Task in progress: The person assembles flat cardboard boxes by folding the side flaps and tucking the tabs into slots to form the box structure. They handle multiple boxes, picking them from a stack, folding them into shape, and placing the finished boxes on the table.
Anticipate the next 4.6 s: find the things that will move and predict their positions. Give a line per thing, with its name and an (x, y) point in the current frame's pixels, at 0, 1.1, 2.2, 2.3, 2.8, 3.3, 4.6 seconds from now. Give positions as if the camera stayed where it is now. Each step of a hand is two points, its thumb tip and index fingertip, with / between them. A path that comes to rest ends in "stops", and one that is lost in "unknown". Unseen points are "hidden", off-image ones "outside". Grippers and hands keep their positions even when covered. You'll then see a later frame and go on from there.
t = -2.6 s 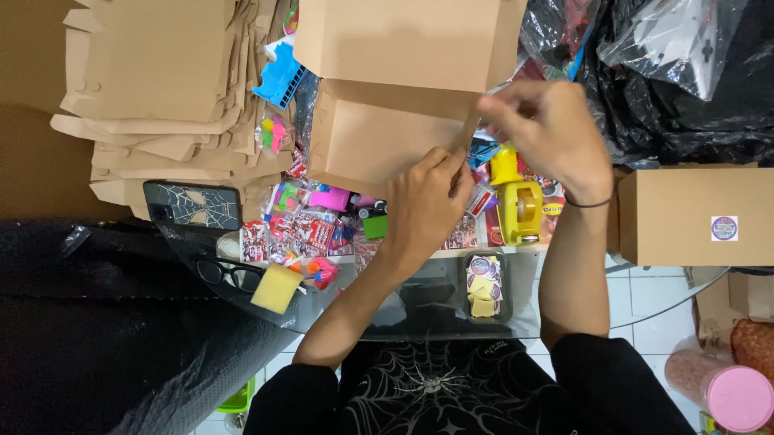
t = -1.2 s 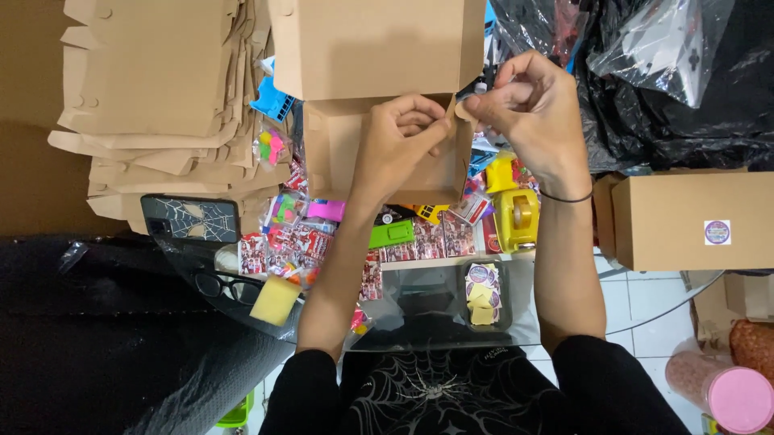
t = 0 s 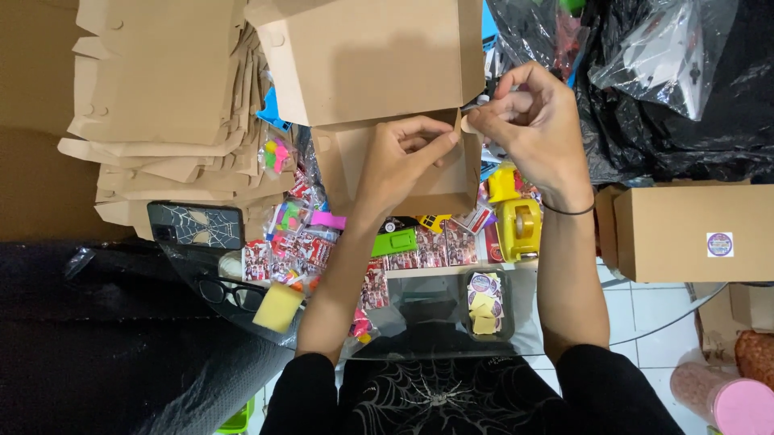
brown cardboard box with hinged lid: (385, 111) (384, 115) (389, 119) (389, 120) (390, 121) (389, 122) (390, 144)
left hand: (458, 136)/(460, 135) (453, 126)/(459, 114) (463, 128)/(462, 119) (462, 131)/(458, 116) (458, 131)/(458, 115) (458, 138)/(458, 119) (244, 90)/(214, 84)
right hand: (468, 112)/(498, 100) (478, 112)/(488, 88) (466, 117)/(478, 91) (467, 117)/(478, 92) (464, 122)/(462, 110) (460, 127)/(462, 113) (464, 138)/(463, 142)

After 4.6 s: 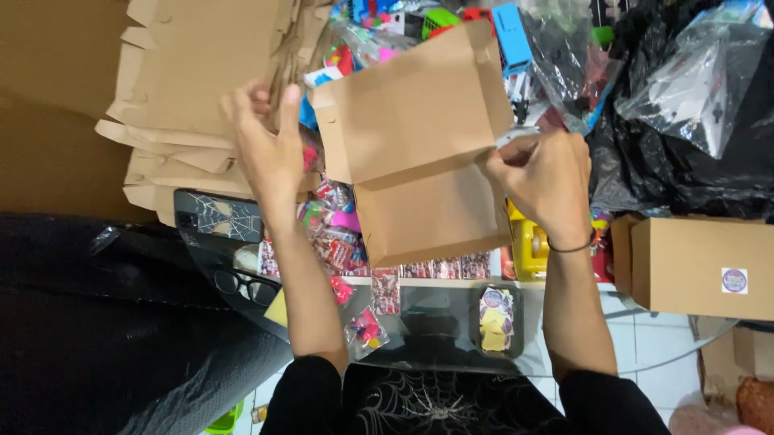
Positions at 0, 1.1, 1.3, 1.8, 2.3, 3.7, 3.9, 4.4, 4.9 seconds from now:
brown cardboard box with hinged lid: (421, 155) (414, 179) (413, 179) (420, 181) (424, 188) (433, 193) stops
left hand: (293, 90)/(265, 82) (314, 103)/(322, 93) (320, 96)/(327, 88) (338, 103)/(334, 81) (353, 107)/(354, 93) (363, 117)/(388, 110) (361, 123)/(390, 117) (363, 121)/(387, 117) (351, 118)/(378, 113)
right hand: (494, 154)/(493, 159) (505, 101)/(524, 82) (505, 95)/(501, 85) (514, 102)/(520, 84) (506, 109)/(506, 81) (468, 114)/(473, 102) (475, 109)/(474, 115) (468, 118)/(469, 123) (524, 99)/(521, 104)

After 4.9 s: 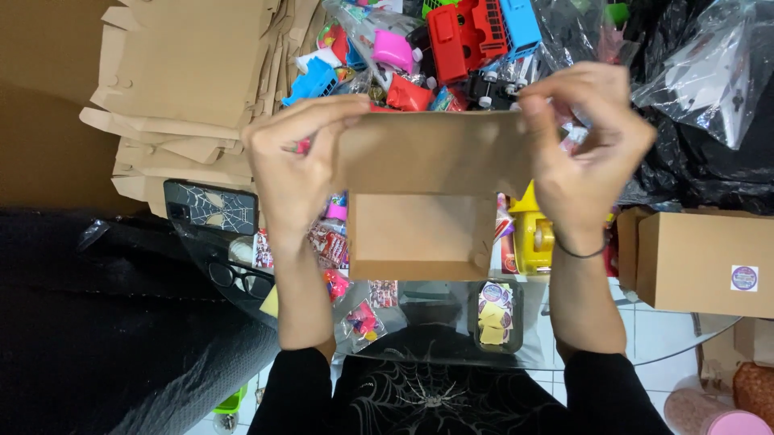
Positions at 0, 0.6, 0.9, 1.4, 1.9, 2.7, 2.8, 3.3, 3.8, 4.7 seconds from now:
brown cardboard box with hinged lid: (424, 192) (423, 181) (418, 176) (419, 181) (431, 182) (421, 181) stops
left hand: (338, 113)/(367, 107) (334, 90)/(336, 77) (328, 82)/(321, 67) (437, 121)/(439, 114) (477, 120)/(474, 111) (481, 131)/(481, 123) (481, 130)/(481, 125) (479, 129)/(478, 126) (481, 129)/(477, 118) (474, 128)/(482, 121)
right hand: (528, 92)/(525, 96) (601, 59)/(604, 53) (530, 107)/(513, 95) (512, 104)/(509, 108) (514, 111)/(508, 108) (504, 105)/(503, 112) (505, 105)/(501, 112) (504, 106)/(500, 114) (499, 114)/(491, 111) (485, 129)/(496, 118)

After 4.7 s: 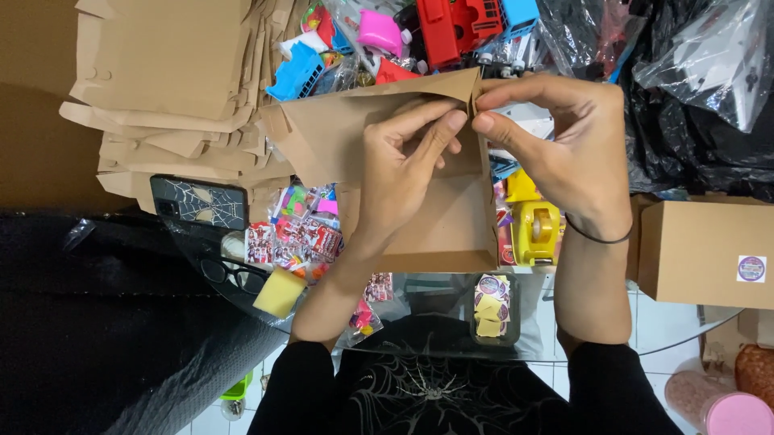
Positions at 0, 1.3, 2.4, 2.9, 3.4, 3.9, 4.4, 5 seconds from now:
brown cardboard box with hinged lid: (402, 173) (398, 181) (397, 194) (394, 199) (394, 200) (398, 200) (396, 199) (433, 180)
left hand: (460, 117)/(469, 109) (460, 122)/(469, 124) (475, 127)/(450, 96) (472, 130)/(467, 123) (471, 130)/(468, 125) (474, 134)/(474, 128) (475, 132)/(473, 123) (337, 104)/(278, 42)
right hand: (472, 117)/(483, 105) (474, 118)/(491, 102) (491, 97)/(494, 96) (491, 90)/(492, 104) (493, 102)/(497, 98) (501, 103)/(500, 110) (501, 100)/(501, 113) (567, 52)/(569, 56)

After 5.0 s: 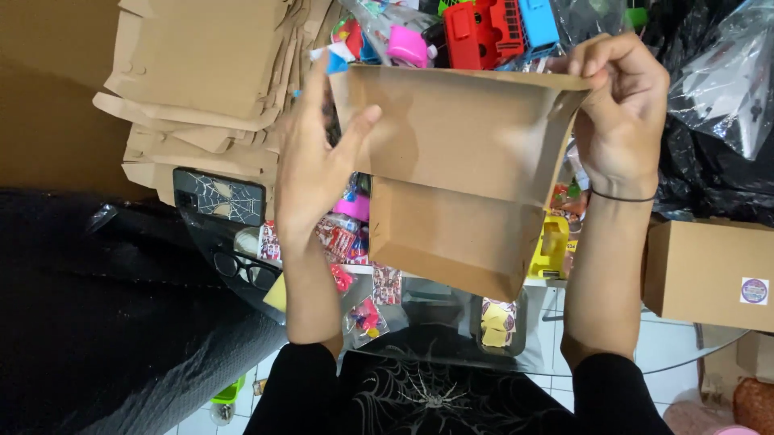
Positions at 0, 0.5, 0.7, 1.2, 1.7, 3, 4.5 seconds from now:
brown cardboard box with hinged lid: (455, 184) (429, 169) (428, 175) (451, 195) (457, 196) (454, 194) (456, 200)
left hand: (373, 106)/(323, 47) (326, 102)/(316, 66) (344, 110)/(328, 95) (404, 146)/(408, 130) (415, 124)/(416, 109) (425, 124)/(423, 119) (438, 142)/(433, 132)
right hand: (590, 72)/(590, 76) (590, 71)/(613, 57) (490, 141)/(496, 133) (444, 136)/(451, 144) (445, 122)/(446, 118) (447, 135)/(450, 131) (450, 143)/(457, 143)

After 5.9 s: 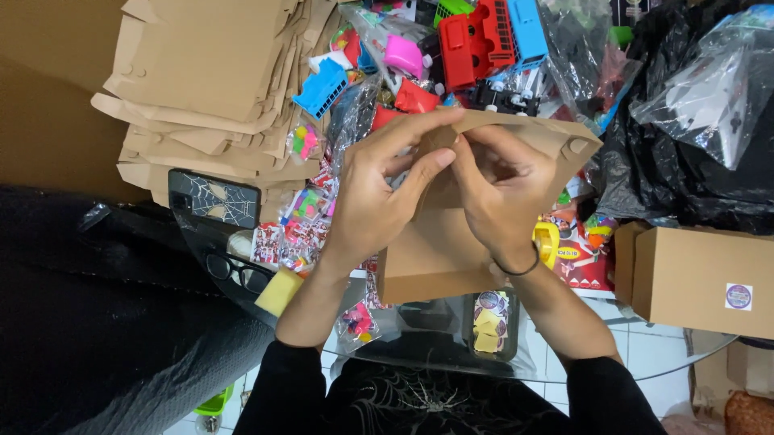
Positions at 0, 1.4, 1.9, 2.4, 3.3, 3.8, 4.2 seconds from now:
brown cardboard box with hinged lid: (466, 203) (457, 195) (454, 214) (445, 181) (439, 166) stops
left hand: (449, 151)/(460, 113) (345, 105)/(348, 93) (350, 111)/(345, 108) (331, 81)/(331, 63) (316, 97)/(321, 44) (338, 79)/(359, 43) (328, 82)/(356, 52)
right hand: (459, 135)/(454, 146) (597, 81)/(602, 67) (581, 87)/(589, 89) (605, 75)/(572, 50) (554, 89)/(569, 40) (589, 84)/(589, 30) (567, 83)/(574, 33)

